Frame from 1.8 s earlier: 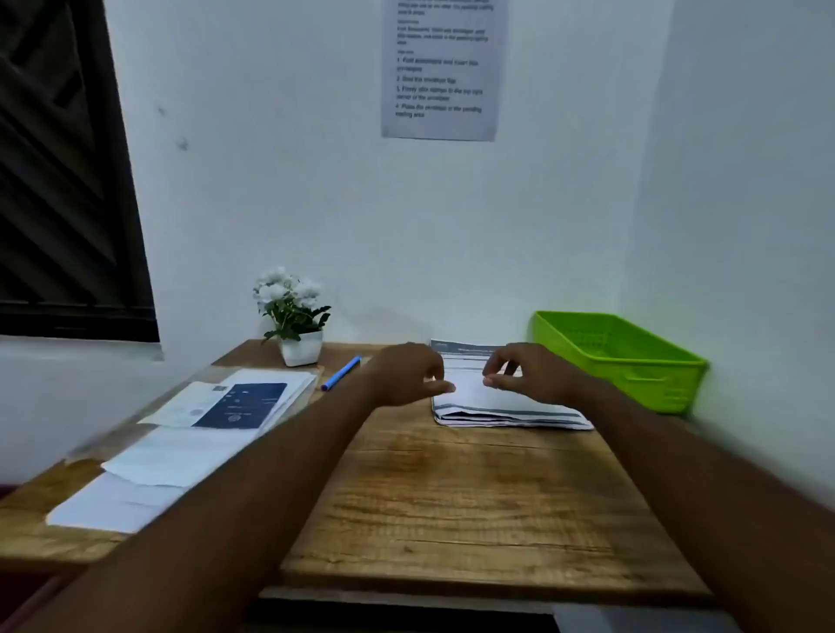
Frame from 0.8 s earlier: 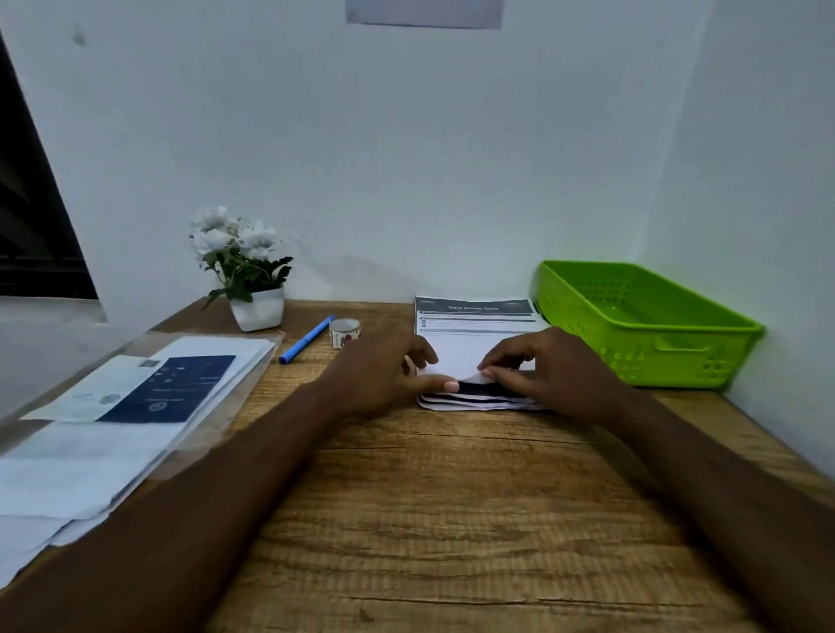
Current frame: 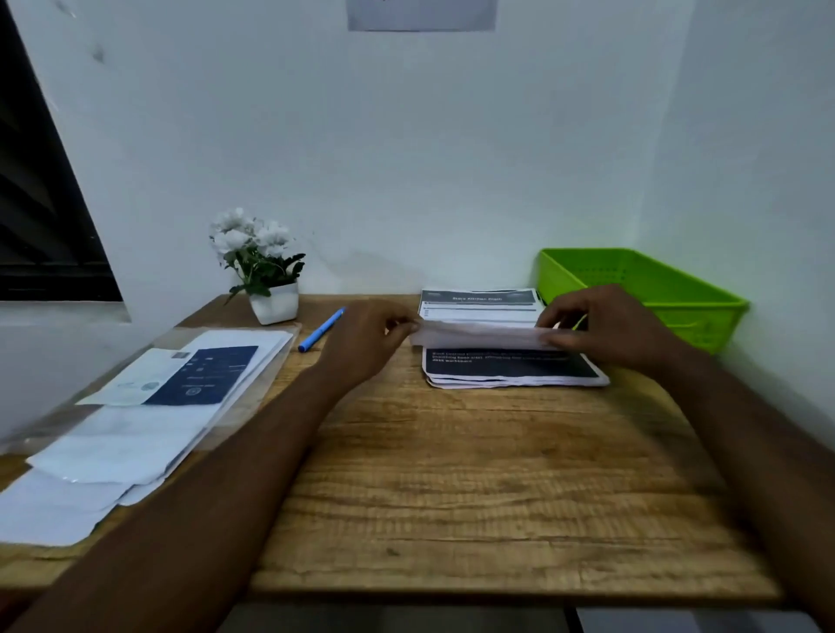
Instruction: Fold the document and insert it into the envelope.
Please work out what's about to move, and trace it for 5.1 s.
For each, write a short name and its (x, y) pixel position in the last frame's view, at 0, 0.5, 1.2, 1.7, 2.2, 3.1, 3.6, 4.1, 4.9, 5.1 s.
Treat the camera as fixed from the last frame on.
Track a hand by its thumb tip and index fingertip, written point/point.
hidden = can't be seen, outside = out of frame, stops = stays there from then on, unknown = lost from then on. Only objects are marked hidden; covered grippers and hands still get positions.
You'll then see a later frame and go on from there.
printed white document sheet: (480, 325) (460, 390) (442, 437) (452, 427) (456, 433) (454, 433) (455, 452) (459, 450) (454, 445) (454, 455)
left hand: (411, 325)/(418, 324) (347, 447)/(368, 430) (349, 414)/(374, 410) (395, 342)/(379, 323) (391, 364)/(349, 358) (365, 369)/(363, 351) (391, 371)/(373, 361) (393, 386)/(378, 361) (360, 398)/(365, 375) (343, 403)/(368, 398)
right hand: (543, 341)/(543, 337) (565, 462)/(547, 445) (531, 435)/(517, 427) (476, 339)/(474, 324) (473, 355)/(476, 330) (504, 364)/(499, 355) (518, 355)/(493, 367) (491, 387)/(474, 348) (504, 391)/(511, 378) (505, 400)/(501, 393)

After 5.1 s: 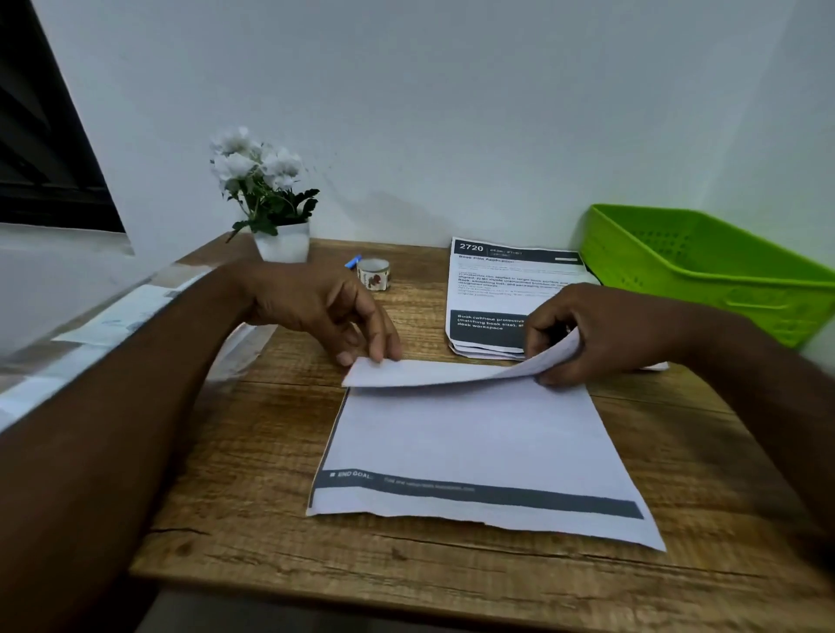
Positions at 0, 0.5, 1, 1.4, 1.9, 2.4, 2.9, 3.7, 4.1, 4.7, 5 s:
printed white document sheet: (475, 437) (481, 442) (478, 435) (473, 396) (468, 383) (470, 403) (472, 410) (487, 412) (459, 418) (477, 409) (477, 409)
left hand: (351, 366)/(380, 364) (409, 391)/(419, 360) (411, 397)/(408, 352) (413, 373)/(408, 346) (404, 344)/(385, 327) (400, 416)/(395, 375) (418, 416)/(411, 381) (409, 419)/(406, 381) (352, 418)/(350, 379) (39, 438)/(111, 374) (57, 380)/(80, 359)
right hand: (540, 379)/(538, 371) (534, 398)/(531, 392) (542, 434)/(495, 352) (524, 392)/(507, 345) (535, 374)/(537, 356) (530, 421)/(520, 389) (479, 438)/(458, 391) (594, 445)/(549, 395) (512, 371)/(503, 360) (118, 410)/(127, 392) (54, 423)/(20, 385)

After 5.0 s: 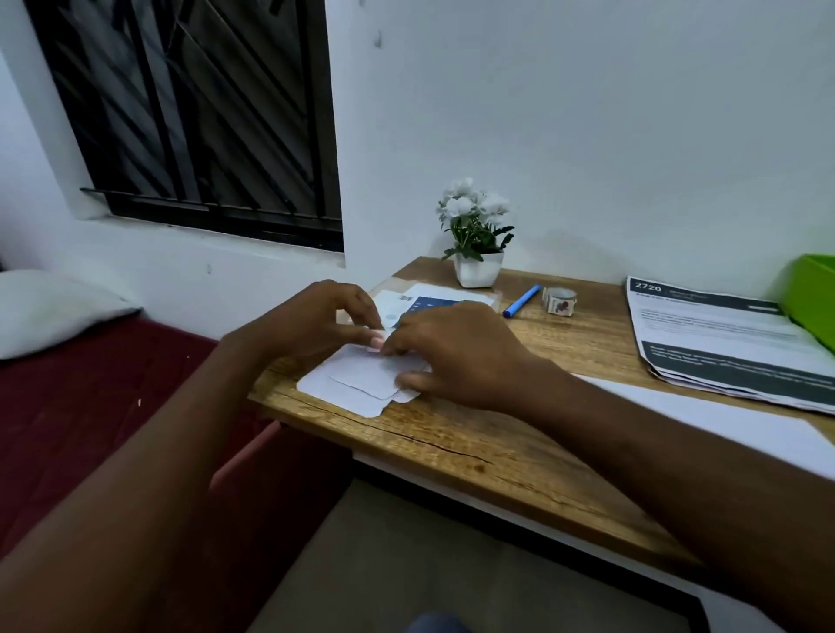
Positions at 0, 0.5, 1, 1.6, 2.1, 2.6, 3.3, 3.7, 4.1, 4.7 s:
white envelope: (376, 345) (381, 331) (385, 326) (558, 260) (614, 274) (617, 302) (608, 305) (601, 299) (606, 303) (629, 291)
clear plastic envelope packet with blue label: (407, 308) (403, 304) (403, 303) (414, 306) (457, 300) stops
left hand: (383, 343)/(387, 333) (388, 323)/(386, 329) (384, 315)/(385, 320) (485, 166)/(493, 234) (616, 201)/(621, 207) (633, 240)/(626, 242) (684, 368)/(683, 250) (675, 355)/(666, 242) (690, 361)/(678, 242) (676, 334)/(659, 234)
right hand: (390, 370)/(370, 343) (414, 335)/(410, 335) (419, 309)/(413, 307) (716, 139)/(721, 139) (789, 246)/(778, 225) (735, 303)/(720, 294) (771, 276)/(735, 299) (731, 310)/(717, 298) (718, 323)/(723, 301) (750, 292)/(745, 307)

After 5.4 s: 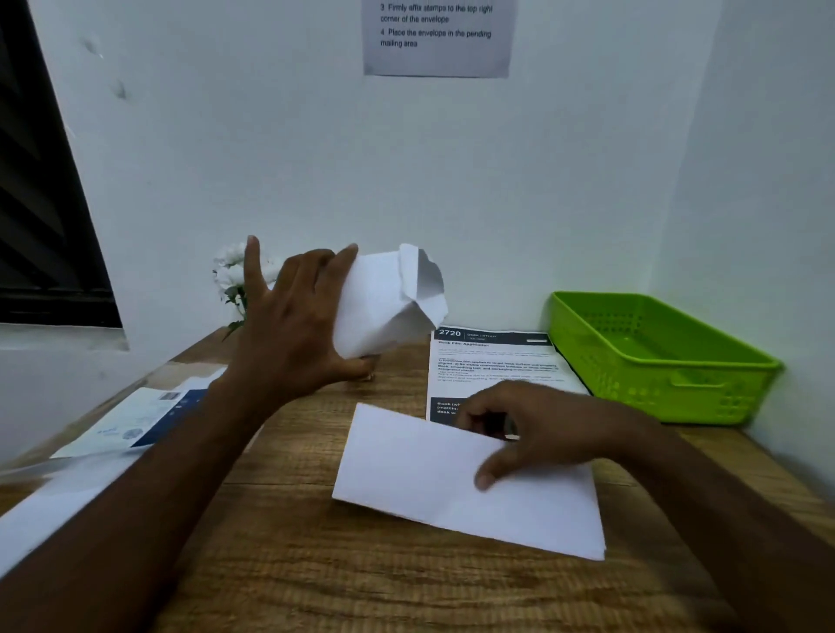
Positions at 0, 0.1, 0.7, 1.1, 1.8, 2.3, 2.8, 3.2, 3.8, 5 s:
printed white document sheet: (472, 480) (481, 448) (515, 357) (528, 387) (501, 391) (491, 384) (476, 353) (483, 357) (483, 361) hidden
white envelope: (352, 305) (343, 296) (326, 324) (336, 357) (332, 372) (337, 372) (332, 354) (333, 344) (345, 354) (371, 373)
left hand: (378, 360)/(342, 253) (372, 355)/(330, 247) (370, 382)/(344, 263) (385, 421)/(385, 297) (383, 428)/(386, 313) (391, 427)/(391, 312) (381, 405)/(375, 291) (389, 404)/(387, 284) (404, 415)/(398, 292) (434, 427)/(438, 316)
right hand: (470, 488)/(457, 451) (485, 437)/(482, 425) (526, 343)/(524, 318) (515, 363)/(509, 343) (529, 404)/(526, 362) (513, 358)/(518, 325) (519, 359)/(525, 332) (520, 359)/(525, 343) (508, 367)/(504, 354) (490, 349)/(471, 350)

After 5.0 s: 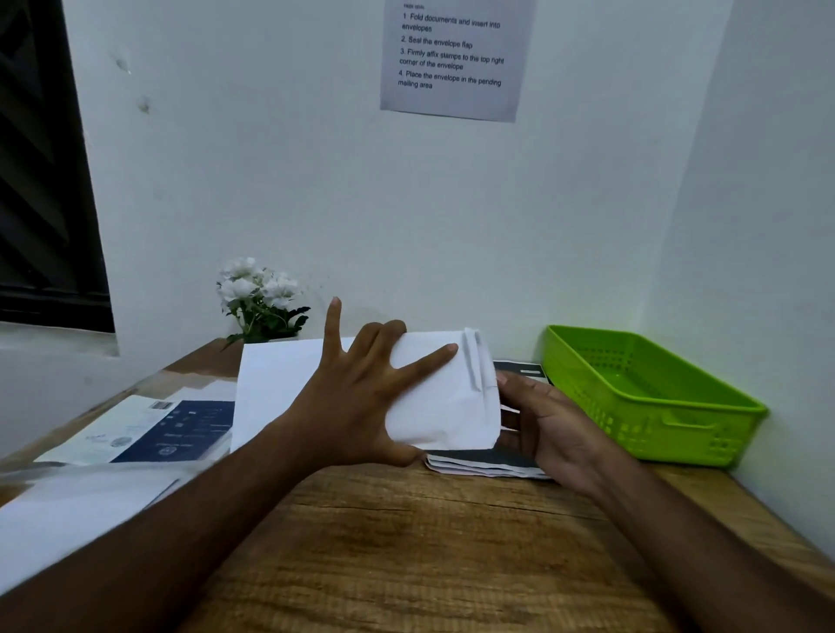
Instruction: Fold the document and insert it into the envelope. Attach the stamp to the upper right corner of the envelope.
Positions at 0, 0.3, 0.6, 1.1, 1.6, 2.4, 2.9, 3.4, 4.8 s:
white envelope: (369, 394) (361, 393) (378, 378) (447, 330) (429, 332) (464, 426) (458, 545) (450, 558) (450, 558)
small roll of stamps: hidden hidden hidden (354, 388) (354, 388) (354, 388) (354, 388) (354, 388) (431, 405)
left hand: (430, 452)/(440, 342) (432, 451)/(446, 341) (436, 443)/(453, 334) (478, 382)/(480, 366) (399, 341)/(416, 347) (341, 407)/(365, 390) (320, 490)/(324, 498) (336, 475)/(293, 467) (432, 438)/(443, 370)
right hand: (489, 377)/(470, 378) (476, 394)/(461, 387) (475, 388)/(474, 385) (470, 381)/(478, 388) (493, 400)/(443, 371) (551, 393)/(536, 371) (576, 513)/(578, 508) (554, 504)/(590, 505) (440, 417)/(443, 388)

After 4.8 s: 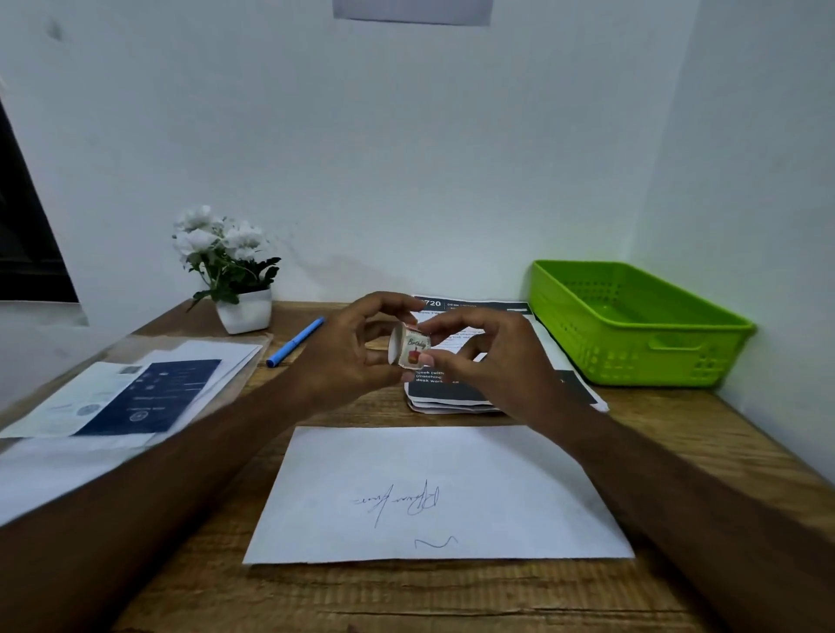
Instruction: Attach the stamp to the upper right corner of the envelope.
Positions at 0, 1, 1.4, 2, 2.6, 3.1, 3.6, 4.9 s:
white envelope: (434, 492) (434, 492) (434, 492) (434, 492) (434, 492) (434, 492) (434, 492) (401, 447)
small roll of stamps: (410, 346) (410, 353) (361, 333) (339, 349) stops
small stamp with red picture: (415, 351) (423, 357) (435, 344) (460, 353) (545, 413) (555, 442) (554, 444) (518, 366)
left hand: (413, 380)/(421, 310) (429, 380)/(426, 330) (373, 358)/(377, 316) (315, 364)/(359, 318) (496, 461)/(503, 445) (495, 470)/(503, 440) (534, 439)/(523, 421) (486, 348)/(488, 357)
right hand: (420, 357)/(420, 327) (430, 342)/(423, 342) (441, 331)/(436, 328) (460, 345)/(458, 340) (536, 401)/(532, 408) (560, 433)/(537, 424) (552, 434)/(543, 426) (516, 353)/(512, 348)

